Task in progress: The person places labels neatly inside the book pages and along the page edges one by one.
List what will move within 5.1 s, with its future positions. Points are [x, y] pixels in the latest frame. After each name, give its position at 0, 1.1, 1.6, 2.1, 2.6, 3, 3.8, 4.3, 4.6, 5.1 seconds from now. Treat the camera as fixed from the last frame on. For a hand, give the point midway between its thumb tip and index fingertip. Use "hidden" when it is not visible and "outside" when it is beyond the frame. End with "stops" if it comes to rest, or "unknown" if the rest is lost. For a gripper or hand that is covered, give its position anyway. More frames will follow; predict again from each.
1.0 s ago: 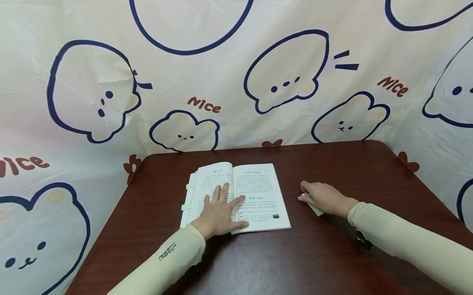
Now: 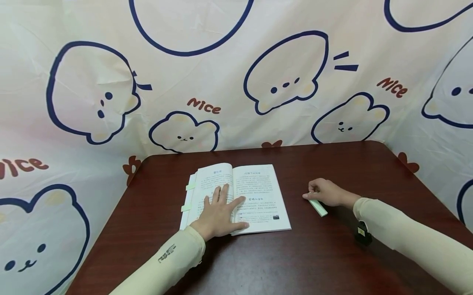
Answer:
right hand: [303, 196] [305, 193] [300, 192] [304, 196] [306, 195] [307, 195] [303, 192] [305, 191] [305, 189] [308, 182]

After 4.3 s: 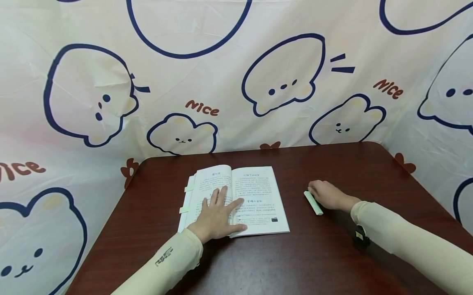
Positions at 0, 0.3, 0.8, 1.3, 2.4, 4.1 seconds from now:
pale green sticky label strip: hidden hidden [314, 183] [311, 182] [305, 178] [282, 185]
right hand: [304, 192] [304, 190] [307, 183] [301, 185] [300, 177] [277, 186]

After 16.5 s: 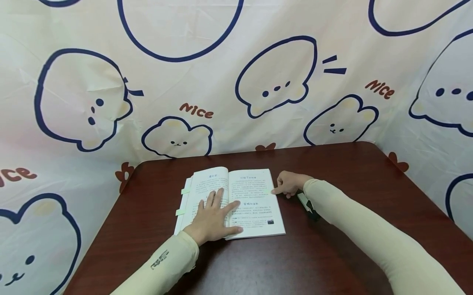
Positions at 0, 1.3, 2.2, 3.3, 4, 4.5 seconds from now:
right hand: [273, 192] [269, 192] [266, 191] [270, 192] [276, 192] [283, 187]

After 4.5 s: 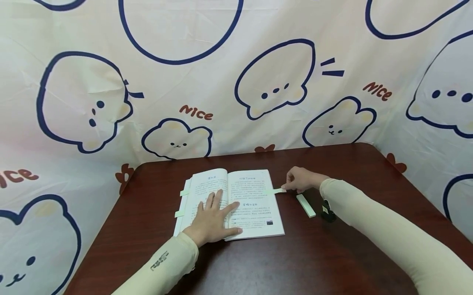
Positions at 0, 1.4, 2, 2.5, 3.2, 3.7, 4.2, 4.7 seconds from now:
right hand: [282, 188] [297, 203] [301, 204] [300, 205] [294, 196] [295, 205] [298, 201] [298, 199]

